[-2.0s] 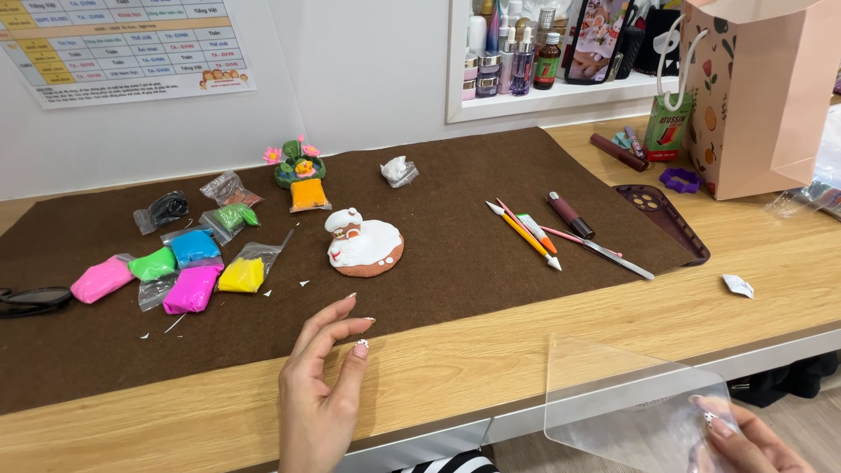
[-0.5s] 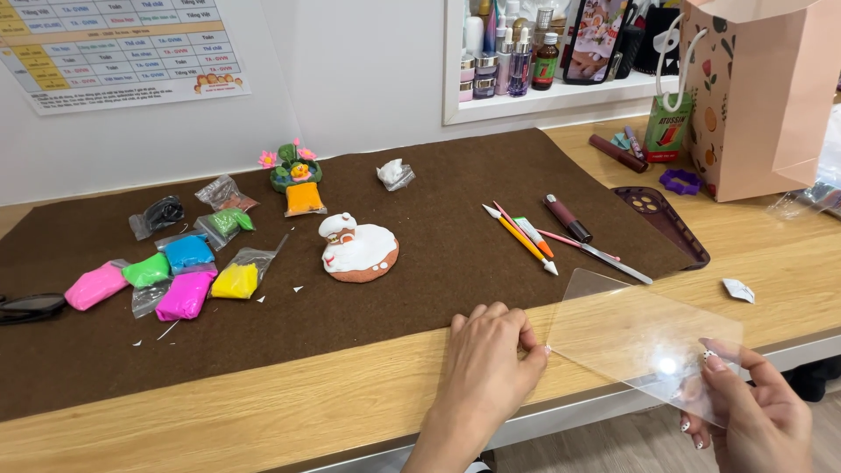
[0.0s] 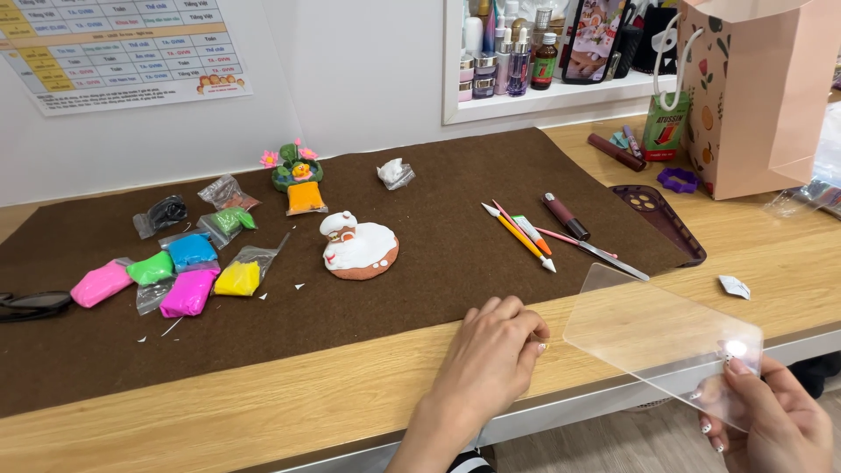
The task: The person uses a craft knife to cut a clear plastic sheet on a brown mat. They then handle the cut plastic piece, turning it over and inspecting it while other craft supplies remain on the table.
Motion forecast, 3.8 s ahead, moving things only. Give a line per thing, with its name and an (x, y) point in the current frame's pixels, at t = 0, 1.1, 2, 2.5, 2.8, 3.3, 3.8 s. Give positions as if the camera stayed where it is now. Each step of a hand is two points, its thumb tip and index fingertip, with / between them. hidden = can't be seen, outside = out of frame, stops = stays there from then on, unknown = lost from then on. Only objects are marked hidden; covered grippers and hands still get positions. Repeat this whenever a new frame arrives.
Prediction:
clear plastic sheet: (664, 344) (690, 363) (686, 364) (680, 368) (632, 380) (575, 396) (591, 396)
left hand: (538, 345)/(541, 344) (531, 331)/(537, 340) (534, 354)/(535, 335) (546, 393)/(517, 339) (516, 363)/(500, 321) (356, 340)/(367, 320) (359, 345)/(372, 328)
right hand: (730, 362)/(726, 364) (761, 387)/(749, 370) (757, 384)/(747, 368) (750, 392)/(743, 372) (698, 391)/(687, 373) (643, 398)/(627, 381) (663, 405)/(644, 381)

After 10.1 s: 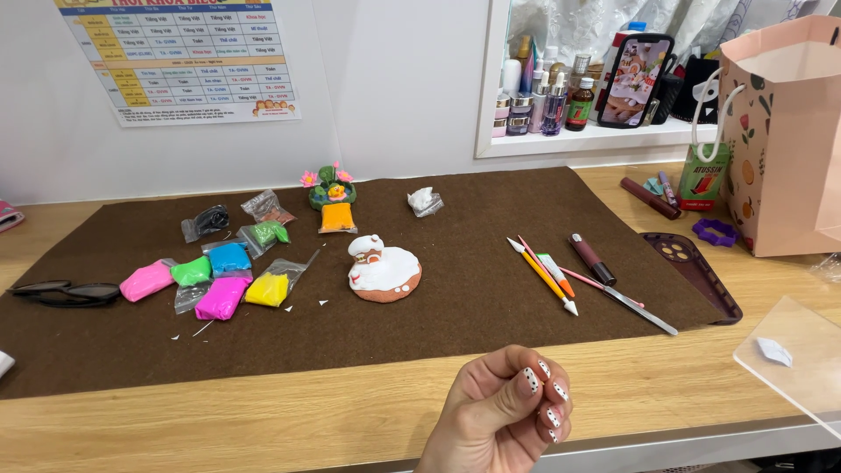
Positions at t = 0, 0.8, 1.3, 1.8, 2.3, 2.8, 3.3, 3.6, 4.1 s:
clear plastic sheet: hidden hidden hidden (700, 416) (590, 407) (576, 390) (587, 393) (622, 411) (525, 432)
left hand: (539, 380)/(539, 381) (547, 409)/(544, 401) (540, 394)/(541, 389) (589, 395)/(595, 377) (511, 385)/(555, 361) (484, 378)/(532, 335) (496, 394)/(500, 360) (506, 404)/(488, 344) (426, 397)/(522, 336)

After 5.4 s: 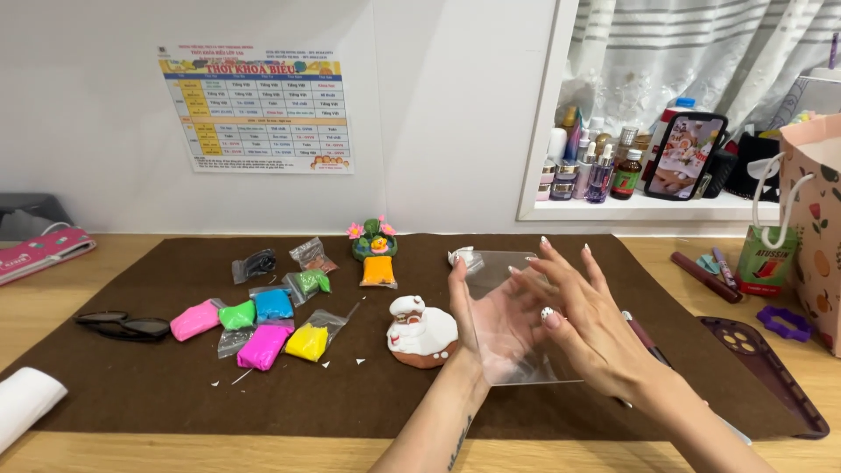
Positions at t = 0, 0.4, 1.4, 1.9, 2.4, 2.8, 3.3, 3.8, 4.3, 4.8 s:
clear plastic sheet: (522, 319) (514, 316) (528, 330) (528, 320) (524, 360) (534, 374) (551, 386) (556, 392) (556, 389) (565, 334)
left hand: (461, 256)/(531, 276) (452, 258)/(541, 258) (466, 268)/(551, 278) (461, 264)/(548, 266) (454, 297)/(540, 282) (467, 303)/(557, 293) (496, 296)/(583, 333) (505, 298)/(592, 341) (505, 300)/(589, 339) (646, 350)/(560, 287)
right hand: (549, 315)/(529, 268) (549, 321)/(529, 258) (649, 318)/(629, 319) unknown

